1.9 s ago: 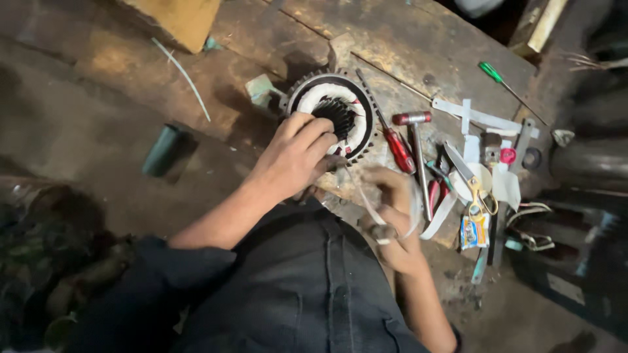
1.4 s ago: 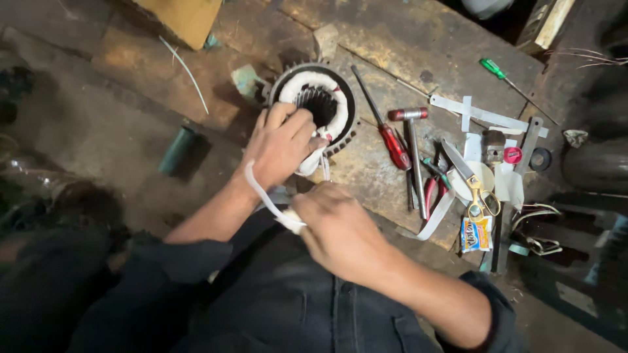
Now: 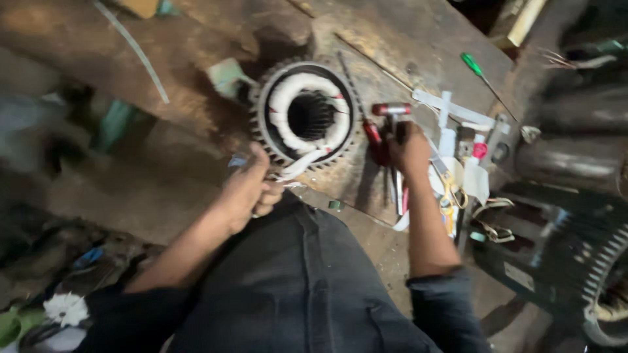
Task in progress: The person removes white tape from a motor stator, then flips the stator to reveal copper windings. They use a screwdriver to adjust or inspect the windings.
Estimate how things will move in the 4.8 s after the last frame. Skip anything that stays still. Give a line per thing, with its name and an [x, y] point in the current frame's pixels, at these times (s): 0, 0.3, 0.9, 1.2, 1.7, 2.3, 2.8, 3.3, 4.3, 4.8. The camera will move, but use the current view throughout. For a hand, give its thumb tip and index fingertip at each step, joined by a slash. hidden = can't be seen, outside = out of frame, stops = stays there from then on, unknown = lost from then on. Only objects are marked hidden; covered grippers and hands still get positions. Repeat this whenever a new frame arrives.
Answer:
finned metal motor stator: [307, 113] [302, 111] [299, 109] [300, 107] [300, 113] [314, 129] [314, 129] [316, 126] [301, 119] [300, 107]
red-faced mallet with steel handle: [394, 139] [477, 121] [426, 101] [401, 98] [350, 135] [377, 128] [382, 132] [381, 123] stops
white cloth tape strip: [294, 169] [291, 165] [283, 162] [281, 160] [289, 164] [306, 174] [336, 207] [328, 192] [292, 163] [301, 137]
left hand: [257, 145]/[275, 175] [258, 142]/[278, 161] [252, 143]/[262, 164] [253, 142]/[257, 165] [256, 147]/[256, 175] [306, 187]/[288, 177] [338, 222]/[329, 214] [315, 182]/[327, 168] [314, 132]/[330, 135] [283, 123]/[302, 126]
right hand: [383, 123]/[395, 113] [438, 145]/[439, 122] [394, 132]/[386, 109] [347, 99]/[341, 59] [364, 148]/[343, 102] [399, 158]/[403, 125] [409, 185]/[411, 164] [344, 219]/[331, 205] [316, 197]/[323, 174] [308, 162]/[321, 145]

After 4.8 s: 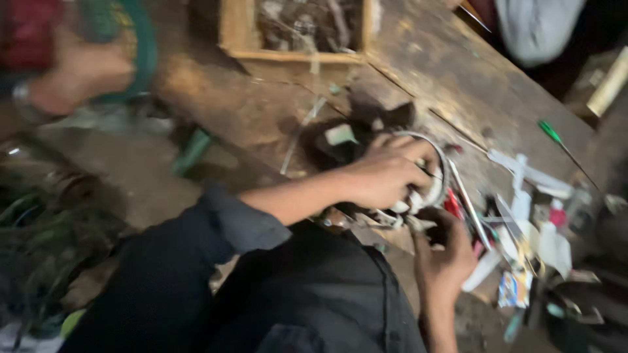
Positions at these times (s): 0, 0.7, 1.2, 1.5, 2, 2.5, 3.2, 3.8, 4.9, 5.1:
white cloth tape strip: [414, 204] [400, 209] [420, 210] [420, 218] [423, 216] [424, 214] [428, 211] [436, 205] [418, 233] [418, 234]
left hand: [401, 191]/[420, 196] [417, 165]/[438, 151] [416, 227]/[411, 213] [417, 237]/[414, 228] [413, 225]/[420, 217] [416, 227]/[419, 219] [421, 215]/[431, 202] [425, 217]/[435, 209] [414, 232]/[420, 220] [414, 233]/[421, 221]
right hand: [415, 226]/[431, 213] [409, 218]/[427, 208] [438, 225]/[449, 215] [426, 237]/[421, 234] [432, 233]/[430, 234] [427, 219]/[431, 211] [434, 211]/[436, 204] [445, 203]/[446, 200] [413, 193]/[411, 181] [412, 192]/[401, 179]

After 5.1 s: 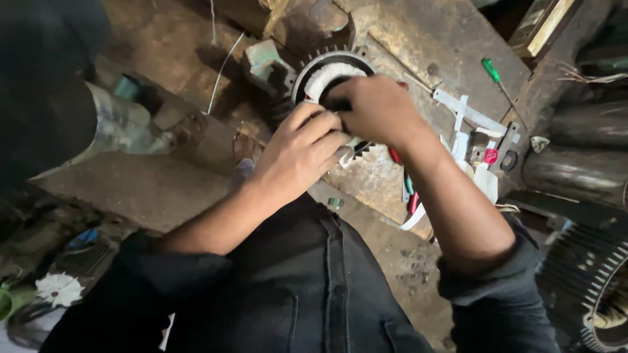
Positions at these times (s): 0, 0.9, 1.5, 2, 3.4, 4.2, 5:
white cloth tape strip: [345, 157] [332, 178] [356, 191] [348, 179] [348, 158] [359, 145] [339, 150]
left hand: [339, 154]/[346, 139] [320, 189]/[319, 190] [362, 225]/[341, 201] [349, 208]/[337, 204] [353, 149]/[367, 119] [323, 150]/[325, 137] [330, 162]/[334, 162]
right hand: [341, 112]/[330, 98] [369, 191]/[373, 191] [384, 202]/[382, 200] [355, 212]/[356, 198] [362, 167]/[352, 157] [386, 224]/[385, 220] [378, 230]/[371, 225]

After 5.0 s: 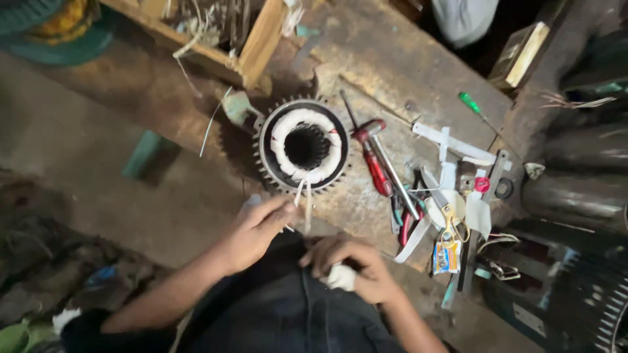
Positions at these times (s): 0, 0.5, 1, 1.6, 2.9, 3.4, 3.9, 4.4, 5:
brass-handled scissors: [446, 211] [446, 211] [446, 211] [446, 211] [446, 211] [442, 222] [357, 247] [316, 212] [439, 224]
white cloth tape strip: [299, 196] [298, 203] [300, 201] [297, 199] [254, 199] [290, 200] [306, 203] [307, 199] [327, 190]
left hand: [292, 208]/[299, 207] [302, 235]/[298, 226] [307, 246]/[311, 219] [281, 213]/[283, 207] [220, 218]/[218, 200] [284, 217]/[279, 203] [292, 216]/[292, 207] [285, 221]/[292, 212] [328, 201]/[321, 176]
right hand: [334, 276]/[330, 270] [312, 213]/[301, 201] [303, 224]/[294, 200] [309, 210]/[308, 200] [444, 252]/[457, 235] [431, 237]/[438, 239] [392, 284]/[357, 278] [342, 240]/[311, 251] [430, 252]/[438, 247]

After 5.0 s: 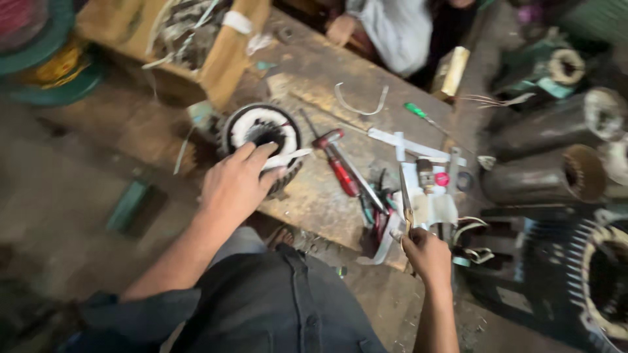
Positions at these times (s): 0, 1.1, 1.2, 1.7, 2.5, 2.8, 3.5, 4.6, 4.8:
red-faced mallet with steel handle: [346, 164] [346, 164] [346, 164] [346, 164] [346, 164] [346, 164] [346, 164] [337, 154] [340, 152]
brass-handled scissors: [407, 211] [276, 179] [271, 178] [369, 229] [425, 210] [420, 203] [413, 200] stops
white cloth tape strip: [280, 160] [256, 153] [259, 159] [258, 212] [361, 200] hidden hidden hidden hidden
cardboard box of scraps: [177, 44] [177, 44] [177, 44] [177, 44] [177, 44] [177, 44] outside [152, 28] [152, 28]
left hand: [282, 169]/[272, 148] [253, 177]/[246, 167] [253, 181]/[246, 173] [260, 219]/[249, 213] [359, 213]/[368, 188] [235, 131]/[237, 112] [157, 53]/[151, 25] [112, 118]/[107, 98] [139, 133]/[137, 115]
right hand: [403, 237]/[410, 233] [319, 190]/[283, 226] [313, 194]/[276, 223] [371, 253]/[373, 245] [375, 217]/[369, 215] [427, 201]/[440, 177] [326, 212]/[346, 183] [335, 172]/[346, 147] [345, 172]/[357, 147]

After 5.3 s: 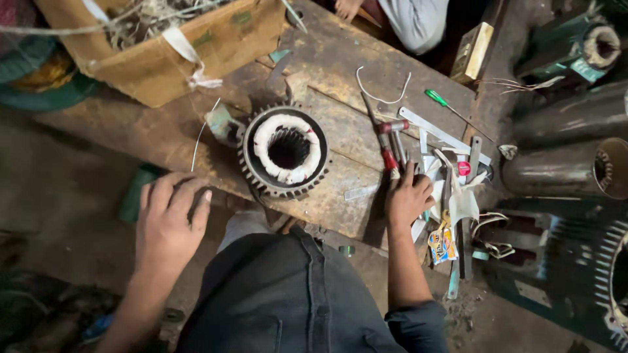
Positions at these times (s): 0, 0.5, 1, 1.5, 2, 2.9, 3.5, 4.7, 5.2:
finned metal motor stator: [285, 150] [285, 150] [286, 140] [346, 106] [346, 104] [345, 100] [358, 101] [364, 102] [344, 133]
dirty brown rag: hidden hidden hidden [290, 170] [273, 169] [262, 169] [258, 151] [209, 107] [209, 107]
left hand: [206, 195]/[203, 180] [214, 143]/[201, 120] [233, 102]/[228, 99] [369, 42]/[338, 50] [276, 126]/[265, 107] [231, 93]/[232, 79] [250, 142]/[241, 127] [347, 79]/[324, 74] [288, 174]/[289, 162]
right hand: [394, 170]/[415, 150] [305, 207]/[310, 174] [284, 171]/[298, 152] [404, 144]/[403, 129] [279, 202]/[285, 174] [357, 118]/[378, 95] [416, 77]/[415, 54] [389, 88]/[401, 85] [366, 99]/[371, 83]

